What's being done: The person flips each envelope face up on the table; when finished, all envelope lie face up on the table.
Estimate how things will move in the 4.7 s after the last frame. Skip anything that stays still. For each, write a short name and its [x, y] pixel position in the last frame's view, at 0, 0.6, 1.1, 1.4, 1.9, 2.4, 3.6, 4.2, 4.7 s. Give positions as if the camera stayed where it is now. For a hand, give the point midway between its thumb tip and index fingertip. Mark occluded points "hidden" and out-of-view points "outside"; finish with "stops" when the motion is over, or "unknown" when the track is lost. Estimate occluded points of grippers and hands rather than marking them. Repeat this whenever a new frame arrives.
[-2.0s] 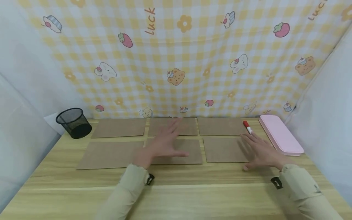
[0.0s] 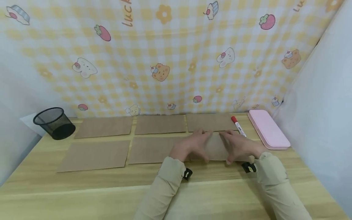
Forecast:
brown paper envelope: [218, 147] [217, 142] [213, 133] [214, 134] [214, 136] [215, 131] [206, 130] [205, 136] [214, 125]
left hand: [210, 145] [206, 141] [199, 135] [200, 136] [200, 138] [194, 125] [179, 119] [179, 120] [163, 120]
right hand: [222, 148] [225, 145] [239, 130] [237, 132] [236, 133] [241, 130] [238, 123] [218, 141] [223, 129]

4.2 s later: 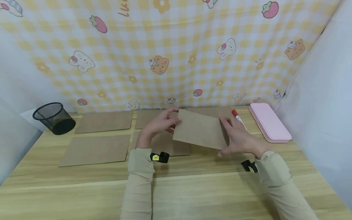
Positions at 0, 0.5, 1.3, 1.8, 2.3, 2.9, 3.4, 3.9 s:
brown paper envelope: [205, 130] [214, 119] [197, 125] [197, 124] [197, 122] [187, 111] [169, 115] [173, 121]
left hand: [178, 114] [163, 114] [166, 113] [168, 112] [167, 108] [156, 95] [124, 90] [133, 93]
right hand: [218, 135] [224, 123] [205, 125] [204, 126] [208, 122] [214, 130] [221, 121] [203, 136]

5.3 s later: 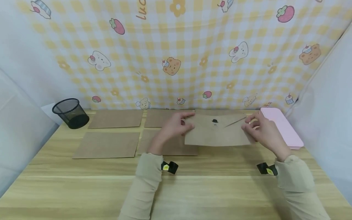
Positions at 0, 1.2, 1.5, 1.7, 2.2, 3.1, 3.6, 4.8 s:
brown paper envelope: [219, 128] [227, 144] [226, 148] stops
brown paper envelope: [221, 118] [221, 118] [221, 118] [221, 118] [221, 118] [214, 116] [213, 115] [216, 114]
left hand: [193, 120] [207, 145] [203, 138] [198, 125] [201, 119] [207, 123] [207, 122] [210, 117]
right hand: [244, 125] [249, 142] [252, 138] [254, 136] [237, 122] [217, 119] [216, 119] [221, 117]

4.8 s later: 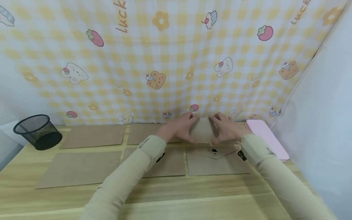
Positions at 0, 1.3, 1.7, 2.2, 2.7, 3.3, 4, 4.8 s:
brown paper envelope: [203, 130] [185, 162] [193, 156] [195, 149] [195, 140] [210, 134] [213, 136] [211, 134]
left hand: [197, 131] [159, 159] [138, 155] [152, 152] [160, 143] [183, 142] [199, 144] [193, 135]
right hand: [208, 130] [213, 164] [219, 157] [222, 154] [225, 148] [230, 135] [230, 143] [228, 140]

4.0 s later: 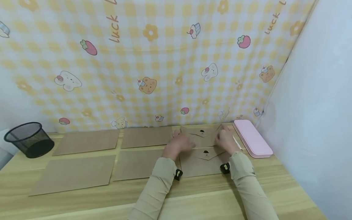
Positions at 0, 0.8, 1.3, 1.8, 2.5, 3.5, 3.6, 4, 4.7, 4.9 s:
brown paper envelope: [143, 164] [143, 164] [143, 164] [143, 164] [139, 164] [144, 161] [145, 159] [144, 153] [147, 151] [146, 150]
left hand: [190, 144] [184, 136] [147, 151] [123, 162] [127, 167] [133, 163] [132, 161] [130, 155] [131, 152] [131, 151]
right hand: [219, 141] [217, 139] [211, 158] [201, 146] [154, 166] [160, 158] [163, 151] [178, 143] [177, 144] [182, 143]

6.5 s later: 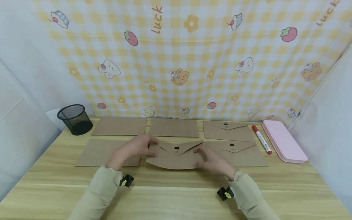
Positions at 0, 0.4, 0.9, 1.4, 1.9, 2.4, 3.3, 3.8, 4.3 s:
brown paper envelope: [174, 128] [174, 128] [174, 128] [174, 128] [174, 128] [173, 120] [173, 115] [179, 117] [181, 114]
left hand: [156, 149] [153, 153] [153, 151] [159, 131] [160, 132] [158, 130] [159, 126] [162, 129] [158, 127]
right hand: [192, 158] [190, 161] [191, 163] [191, 136] [188, 136] [185, 131] [186, 128] [193, 132] [211, 120]

